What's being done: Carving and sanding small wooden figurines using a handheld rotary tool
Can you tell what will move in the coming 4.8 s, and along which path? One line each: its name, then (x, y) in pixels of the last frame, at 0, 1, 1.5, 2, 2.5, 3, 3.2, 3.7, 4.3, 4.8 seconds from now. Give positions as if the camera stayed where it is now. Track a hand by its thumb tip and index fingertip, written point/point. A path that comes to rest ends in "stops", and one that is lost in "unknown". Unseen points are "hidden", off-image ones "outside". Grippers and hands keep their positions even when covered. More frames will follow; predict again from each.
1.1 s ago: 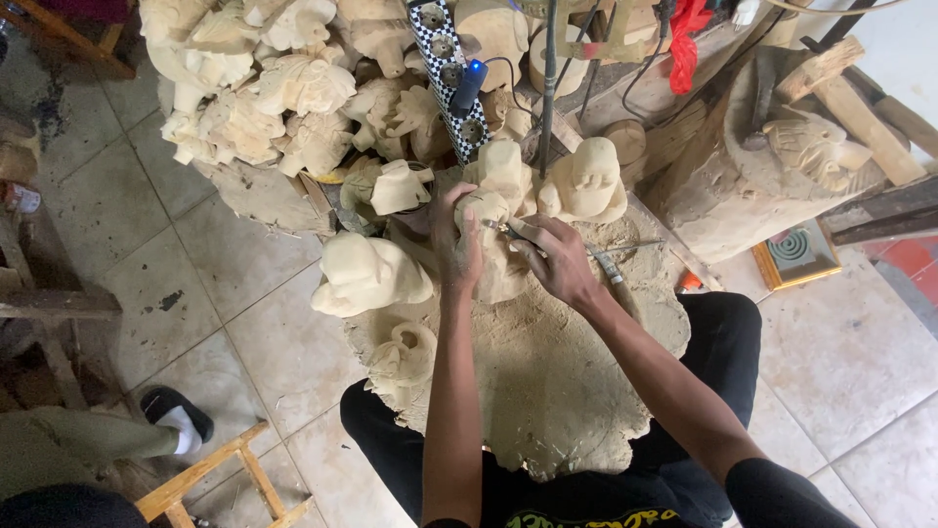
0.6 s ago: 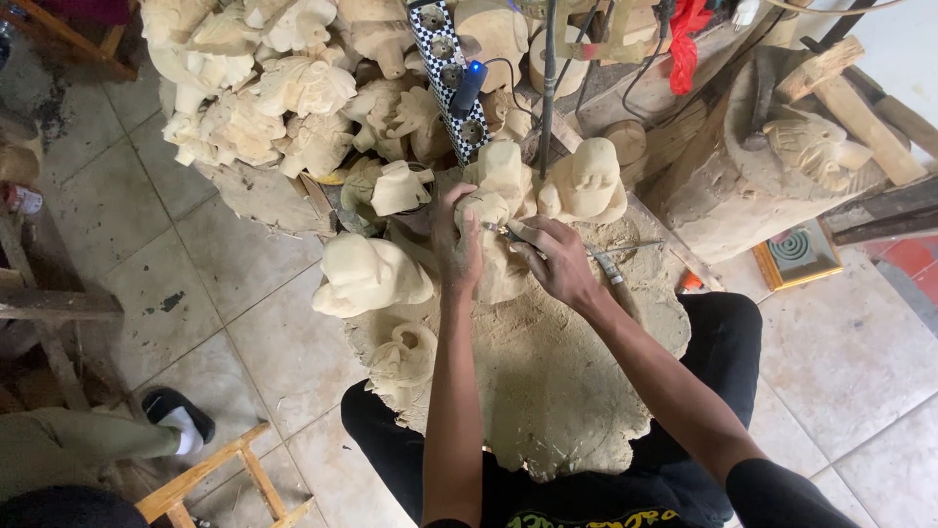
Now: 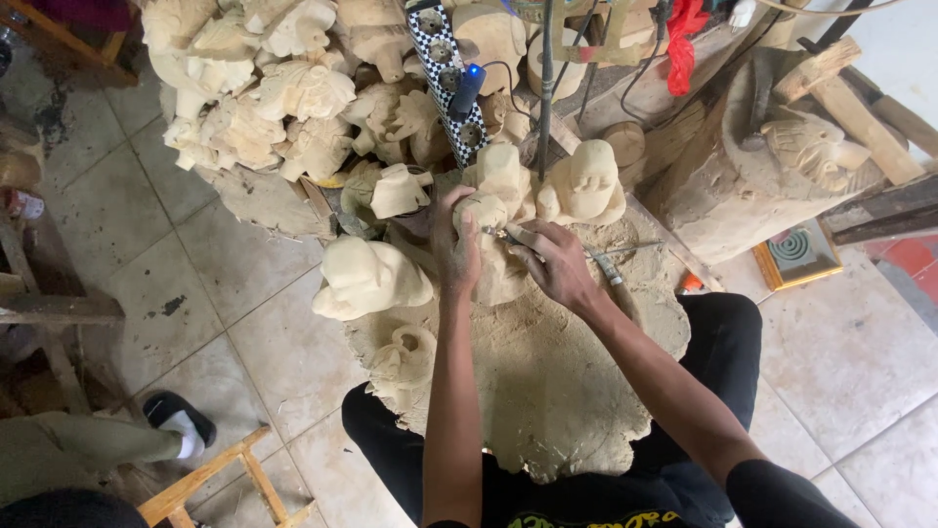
right hand: (512, 248)/(511, 234) (521, 236)/(519, 220) (521, 235)/(521, 221) (520, 239)/(518, 222) (517, 244)/(515, 228) (523, 238)/(521, 223) (523, 240)/(520, 224) (514, 249)/(513, 233) (523, 261)/(515, 248) (521, 264)/(514, 255)

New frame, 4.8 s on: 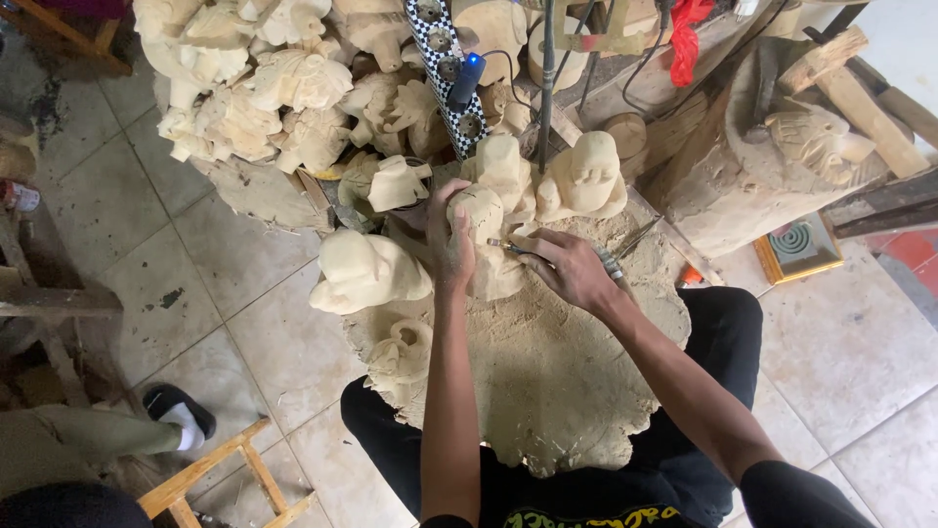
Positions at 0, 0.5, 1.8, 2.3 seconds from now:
handheld rotary tool: (525, 251) (532, 258) (543, 246) (540, 254)
left hand: (452, 202)/(467, 181) (454, 203)/(469, 183) (456, 200)/(468, 178) (498, 225)/(465, 186)
right hand: (522, 258)/(515, 249) (521, 263)/(519, 256) (537, 260)/(534, 244) (538, 265)/(533, 250)

